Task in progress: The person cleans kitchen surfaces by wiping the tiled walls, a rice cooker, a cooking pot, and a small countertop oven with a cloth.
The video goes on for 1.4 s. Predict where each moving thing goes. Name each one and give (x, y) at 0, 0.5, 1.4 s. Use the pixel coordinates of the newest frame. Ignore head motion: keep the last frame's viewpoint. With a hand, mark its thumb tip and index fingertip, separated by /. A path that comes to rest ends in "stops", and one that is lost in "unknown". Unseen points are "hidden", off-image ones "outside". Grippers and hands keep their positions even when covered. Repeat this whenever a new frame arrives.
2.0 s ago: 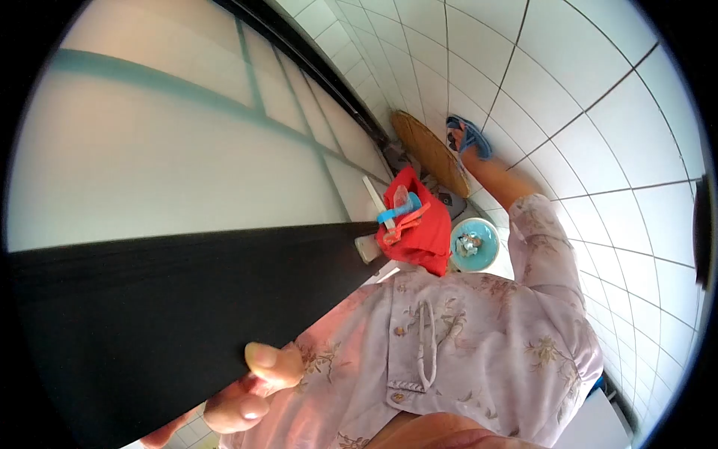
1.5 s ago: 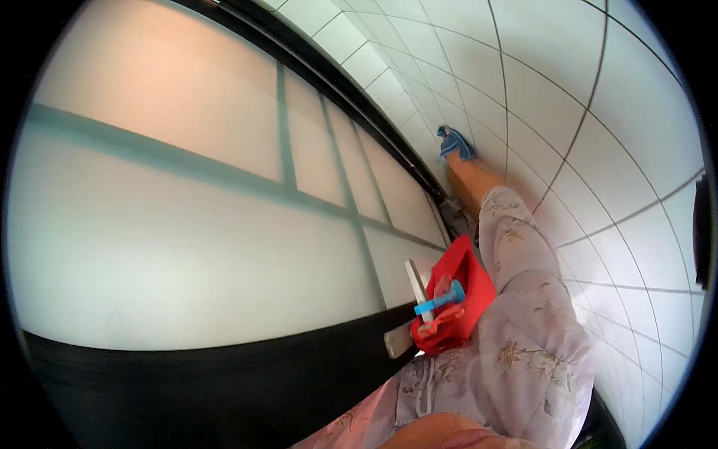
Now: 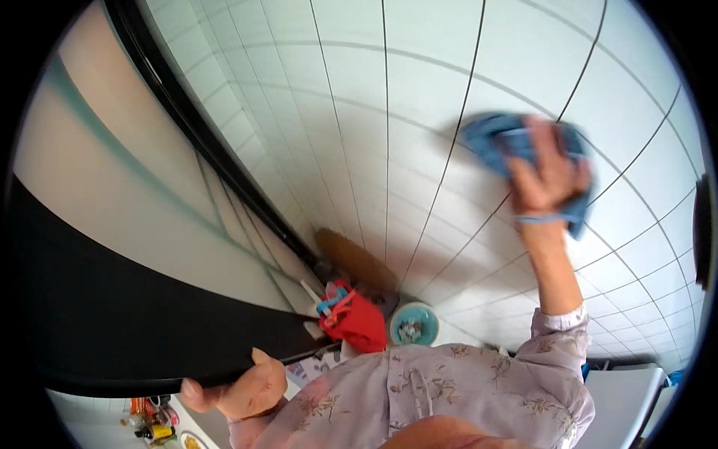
blue cleaning cloth: (523, 155) (511, 126) hidden
left hand: (245, 352)/(247, 369) (252, 360)/(254, 376) (252, 370)/(255, 384)
right hand: (513, 176)/(508, 172) (484, 151)/(476, 136) (570, 13)/outside

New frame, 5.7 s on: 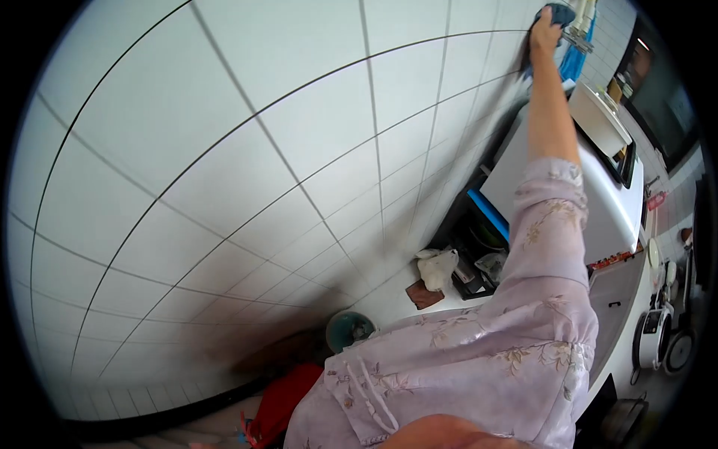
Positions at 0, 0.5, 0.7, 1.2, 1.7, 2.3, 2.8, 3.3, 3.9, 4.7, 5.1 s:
blue cleaning cloth: (554, 20) (528, 79) (522, 84) (549, 64) (559, 59) (425, 165) (504, 123) (474, 158) (445, 150) (384, 143) (473, 19)
left hand: (190, 448)/outside (181, 319)/(156, 307) (189, 290)/(163, 279) (194, 279)/(171, 274) (198, 282)/(173, 274) (195, 286)/(179, 276) (195, 287)/(180, 273) (196, 287)/(180, 274) (166, 294)/(134, 289) (162, 300)/(135, 292) (164, 301)/(135, 293)
right hand: (544, 9)/(553, 20) (514, 72)/(522, 84) (512, 76)/(519, 87) (544, 55)/(546, 69) (553, 51)/(551, 64) (400, 170)/(434, 159) (498, 117)/(498, 124) (466, 149)/(468, 159) (418, 152)/(445, 139) (343, 177)/(344, 160) (433, 43)/(446, 11)

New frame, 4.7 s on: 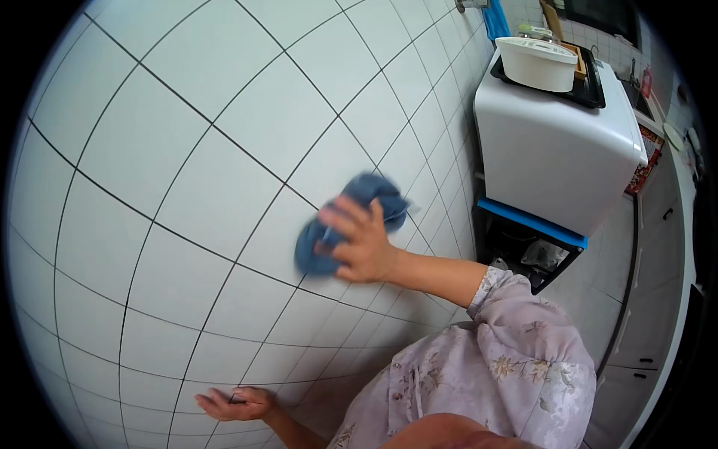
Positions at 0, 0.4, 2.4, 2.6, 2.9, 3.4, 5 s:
blue cleaning cloth: (350, 222) (348, 79) hidden hidden hidden hidden (102, 18)
right hand: (331, 264)/(324, 252) (334, 124)/(323, 91) unknown

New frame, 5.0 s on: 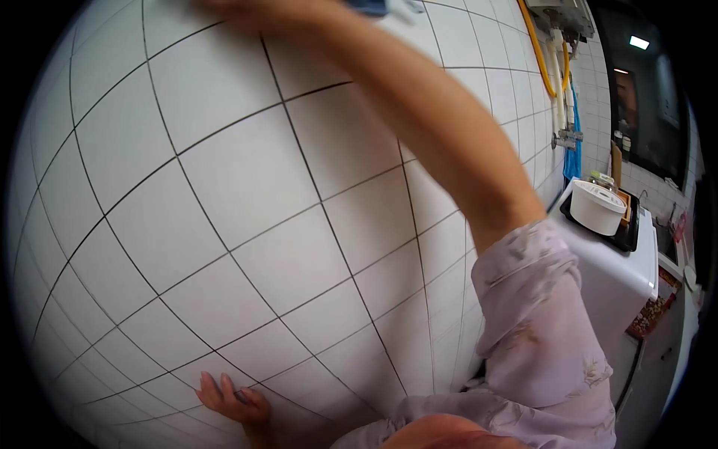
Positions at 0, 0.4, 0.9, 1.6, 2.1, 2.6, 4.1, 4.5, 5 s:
blue cleaning cloth: (368, 7) (292, 66) (322, 48) (305, 151) (505, 95) (485, 286) (491, 266) (524, 235) (472, 293)
right hand: outside (269, 125)/(254, 84) (289, 106)/(284, 53) (270, 219)/(265, 172) (458, 67)/(470, 55) (521, 265)/(491, 248) (470, 274)/(502, 253) (512, 242)/(518, 234) (452, 300)/(473, 285)

